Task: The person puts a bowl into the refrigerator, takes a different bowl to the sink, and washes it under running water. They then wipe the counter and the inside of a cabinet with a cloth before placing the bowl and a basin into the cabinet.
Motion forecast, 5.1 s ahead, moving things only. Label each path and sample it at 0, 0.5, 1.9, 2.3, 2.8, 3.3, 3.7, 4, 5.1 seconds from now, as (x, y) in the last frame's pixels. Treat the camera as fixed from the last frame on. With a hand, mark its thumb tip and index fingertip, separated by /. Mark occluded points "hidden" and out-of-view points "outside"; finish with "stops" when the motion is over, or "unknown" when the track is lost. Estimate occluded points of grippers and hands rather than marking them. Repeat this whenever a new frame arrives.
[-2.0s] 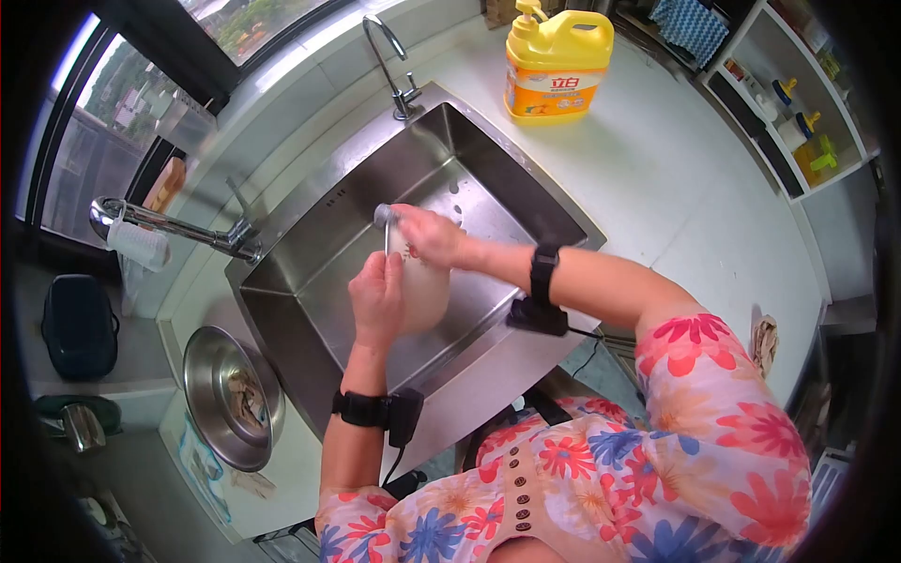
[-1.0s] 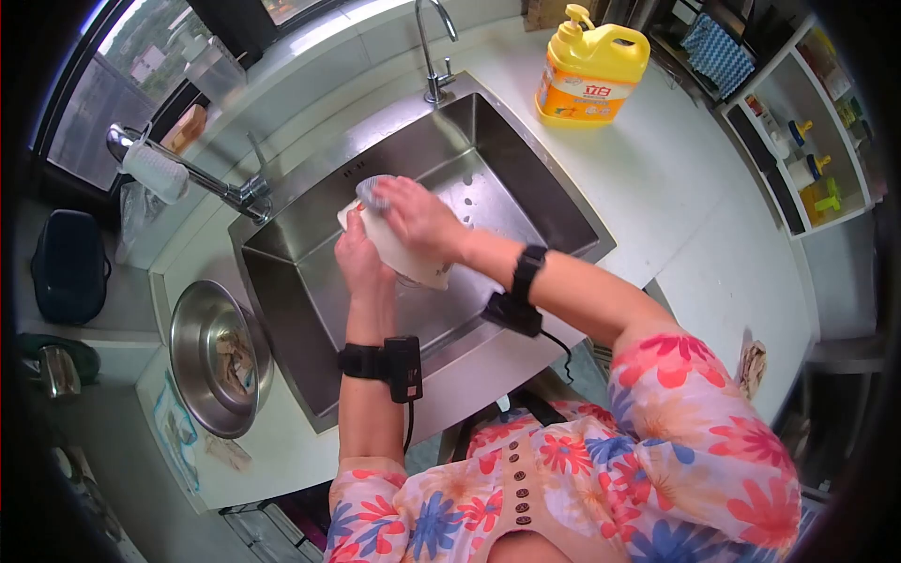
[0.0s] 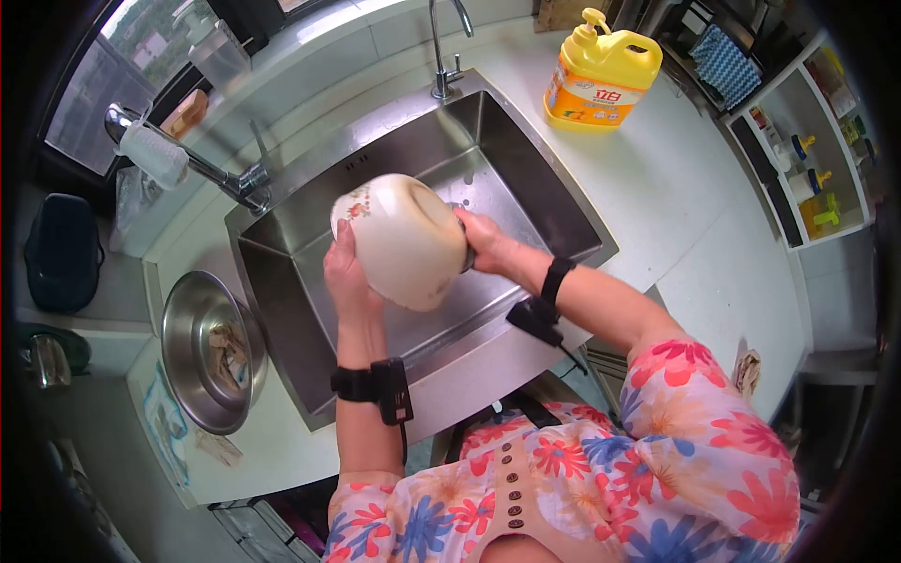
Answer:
cream enamel bowl with floral pattern: (401, 241) (392, 241) (393, 276) (368, 218) (377, 242) (367, 248) (352, 252) (372, 253) (375, 268)
gray scrubbing cloth: (466, 239) (372, 220) (458, 244) (437, 254) (349, 279) (383, 288) (387, 274) (381, 297) (403, 246)
left hand: (347, 225)/(371, 211) (331, 248)/(349, 228) (337, 262)/(363, 250) (306, 255)/(328, 230) (336, 248)/(366, 259) (337, 295)/(337, 274) (330, 291)/(332, 273) (346, 294)/(351, 290) (351, 306)/(359, 294)
right hand: (449, 209)/(433, 218) (378, 250)/(366, 222) (413, 212)/(405, 228) (436, 197)/(419, 204) (364, 281)/(371, 272) (407, 298)/(404, 299) (399, 283)/(396, 280) (399, 302)/(399, 301) (417, 273)/(409, 267)

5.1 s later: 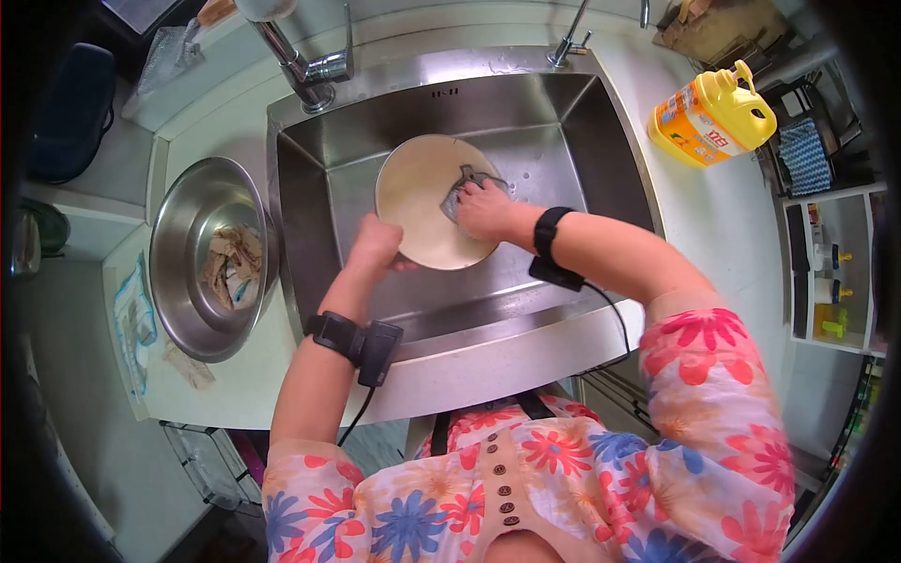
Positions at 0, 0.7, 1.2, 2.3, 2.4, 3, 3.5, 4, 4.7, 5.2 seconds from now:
cream enamel bowl with floral pattern: (438, 203) (438, 207) (473, 251) (378, 225) (386, 239) (367, 239) (398, 227) (414, 233) (391, 222) (399, 214)
gray scrubbing cloth: (466, 190) (422, 220) (456, 147) (449, 150) (378, 97) (374, 103) (380, 165) (418, 160) (368, 212) (470, 205)
left hand: (399, 237)/(408, 226) (392, 251)/(400, 236) (411, 268)/(422, 238) (405, 268)/(402, 266) (385, 253)/(389, 259) (332, 218)/(352, 215) (367, 200)/(388, 202) (358, 203)/(385, 197) (345, 221)/(362, 205) (430, 232)/(428, 236)
right hand: (473, 223)/(464, 214) (424, 250)/(413, 248) (460, 195)/(453, 187) (439, 153)/(443, 147) (393, 108)/(381, 99) (379, 116)/(361, 109) (381, 188)/(378, 166) (411, 170)/(408, 185) (382, 230)/(375, 195) (467, 200)/(468, 203)

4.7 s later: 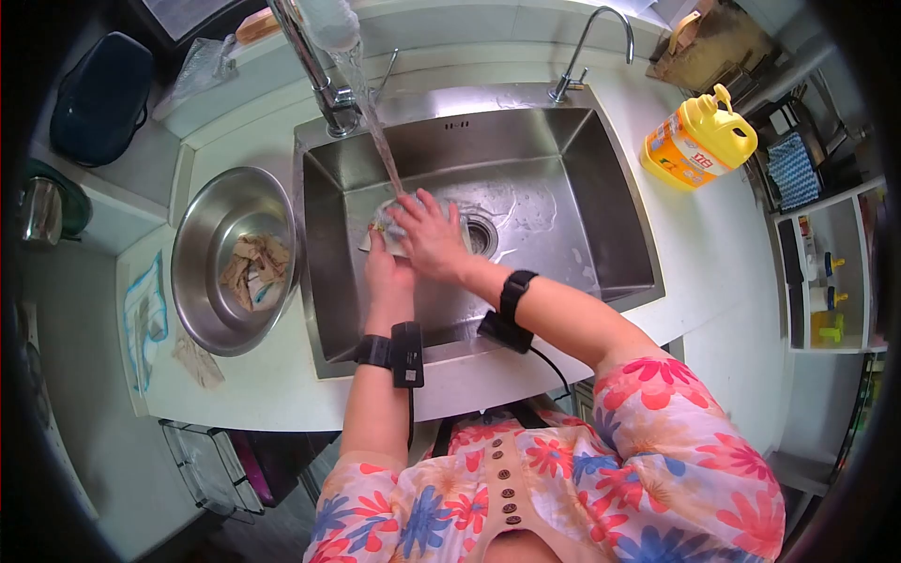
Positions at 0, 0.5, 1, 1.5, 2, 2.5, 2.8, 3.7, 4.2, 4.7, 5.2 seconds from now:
cream enamel bowl with floral pattern: (411, 234) (419, 227) (418, 212) (409, 221) (402, 222) (409, 220) (387, 221) (385, 229) (373, 235) (385, 227) (394, 223)
gray scrubbing cloth: (394, 221) (481, 222) (434, 243) (438, 225) (392, 260) (398, 260) (401, 248) (372, 268) (430, 228) (381, 261) (392, 258)
left hand: (370, 229)/(386, 217) (446, 245)/(444, 249) (408, 250)/(398, 237) (371, 238)/(376, 241) (375, 252)/(383, 251) (375, 252)/(383, 250) (362, 251)/(370, 249) (357, 269)/(363, 260) (350, 251)/(327, 225) (358, 263)/(365, 256) (368, 262)/(371, 253)
right hand: (406, 238)/(401, 207) (480, 217)/(481, 221) (447, 260)/(442, 259) (449, 257)/(440, 246) (424, 278)/(417, 275) (434, 271)/(426, 269) (424, 272)/(412, 268) (406, 285)/(397, 284) (445, 252)/(433, 247) (408, 283)/(399, 283) (415, 280)/(407, 277)

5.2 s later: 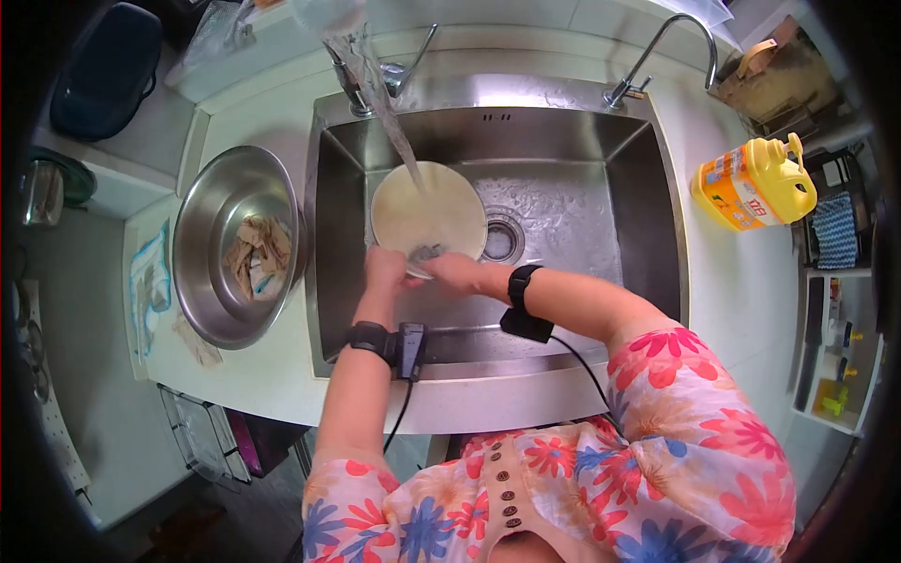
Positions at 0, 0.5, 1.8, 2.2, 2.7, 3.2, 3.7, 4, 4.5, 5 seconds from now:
cream enamel bowl with floral pattern: (428, 217) (422, 227) (421, 236) (447, 228) (447, 236) (439, 239) (438, 225) (425, 225) (413, 231) (425, 238)
gray scrubbing cloth: (425, 258) (445, 241) (449, 238) (549, 217) (552, 229) (556, 245) stops
left hand: (397, 255)/(401, 245) (388, 261)/(392, 249) (430, 267)/(425, 267) (435, 220)/(439, 229) (430, 220)/(436, 212) (430, 300)/(436, 297) (414, 272)/(411, 259) (401, 274)/(398, 255) (396, 282)/(401, 267) (397, 277)/(392, 256)
right hand: (443, 277)/(434, 272) (449, 269)/(440, 264) (456, 241)/(452, 225) (542, 202)/(543, 198) (523, 210)/(529, 201) (486, 257)/(473, 248) (481, 243)/(474, 237) (473, 198)/(474, 199) (464, 137)/(466, 120) (434, 125)/(429, 96)

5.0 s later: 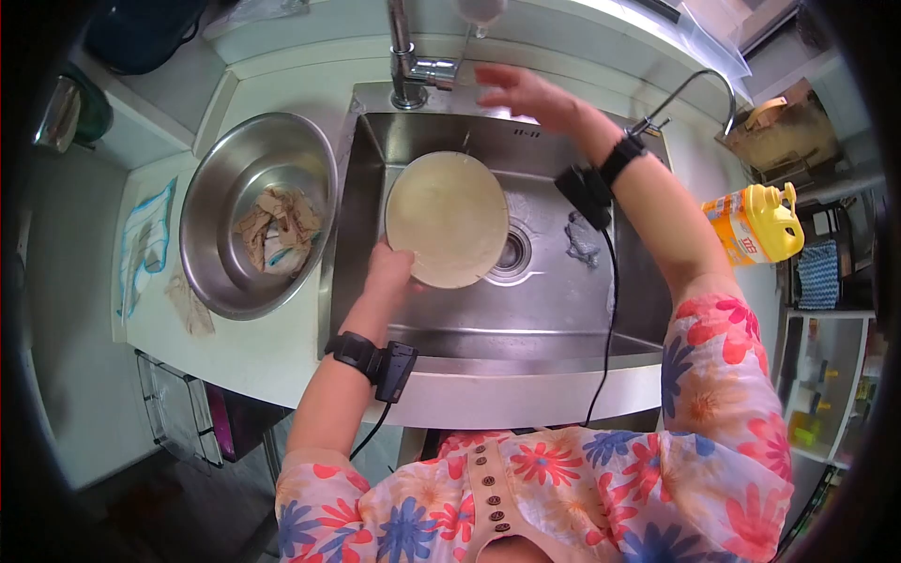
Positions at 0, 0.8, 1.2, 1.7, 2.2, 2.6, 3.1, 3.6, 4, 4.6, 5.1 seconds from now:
cream enamel bowl with floral pattern: (446, 220) (485, 190) (502, 199) (570, 146) (481, 106) (709, 225) (726, 341) (721, 361) (725, 297) (708, 199) (680, 312)
beige patterned cloth: hidden hidden hidden (755, 366) (730, 368) (777, 344) (784, 316) (743, 357) (720, 376) (741, 370) (741, 370)
cabinet door with pinkish inner face: hidden hidden hidden hidden (656, 401) (656, 401) (656, 401) (656, 401) (656, 401) (656, 401) (636, 431)
left hand: (413, 255)/(408, 235) (416, 225)/(429, 161) (420, 221)/(435, 150) (526, 155)/(560, 117) (459, 144)/(448, 117) (683, 254)/(696, 253) (688, 359)/(691, 347) (702, 353)/(702, 345) (700, 305)/(703, 294) (705, 216)/(714, 181) (676, 302)/(672, 290)
right hand: (482, 105)/(476, 81) (577, 235)/(571, 202) (552, 187)/(553, 139) (621, 227)/(622, 195) (724, 371)/(736, 361) (760, 338)/(759, 328) (773, 302)/(761, 289) (725, 359)/(716, 347) (729, 376)/(730, 364) (663, 399)/(662, 394) (630, 418)/(623, 420)

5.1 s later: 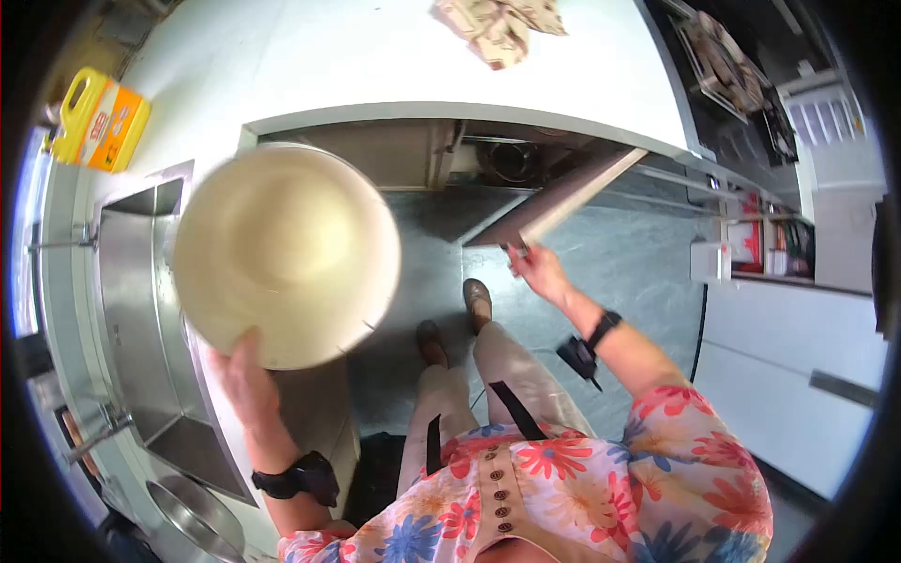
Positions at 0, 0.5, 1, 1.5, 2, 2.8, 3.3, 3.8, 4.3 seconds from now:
cream enamel bowl with floral pattern: (287, 255) (491, 263) (529, 255) (517, 246) (521, 247) (506, 229) hidden hidden hidden
cabinet door with pinkish inner face: (556, 201) (645, 262) stops
beige cabinet door with black handle: (380, 152) (380, 152) (380, 152) (380, 152) (380, 152) (380, 152) (380, 152) (374, 125) (351, 178)
stainless steel bowl: (510, 159) (510, 159) (510, 159) (513, 142) (515, 186) (508, 223) (520, 139) (534, 166) (534, 166)
left hand: (246, 331)/(239, 312) (460, 286)/(461, 282) (510, 240)/(495, 248) (500, 162)/(490, 169) (486, 199)/(485, 201) (476, 226)/(476, 225) (507, 152)/(507, 155) (494, 194)/(489, 168) (450, 233)/(440, 225)
right hand: (511, 252)/(513, 255) (626, 306)/(626, 303) (550, 279)/(544, 283) (542, 268)/(536, 270) (543, 267)/(535, 267) (537, 247)/(533, 243) (577, 333)/(574, 325) (607, 354)/(605, 351) (633, 343)/(632, 335)

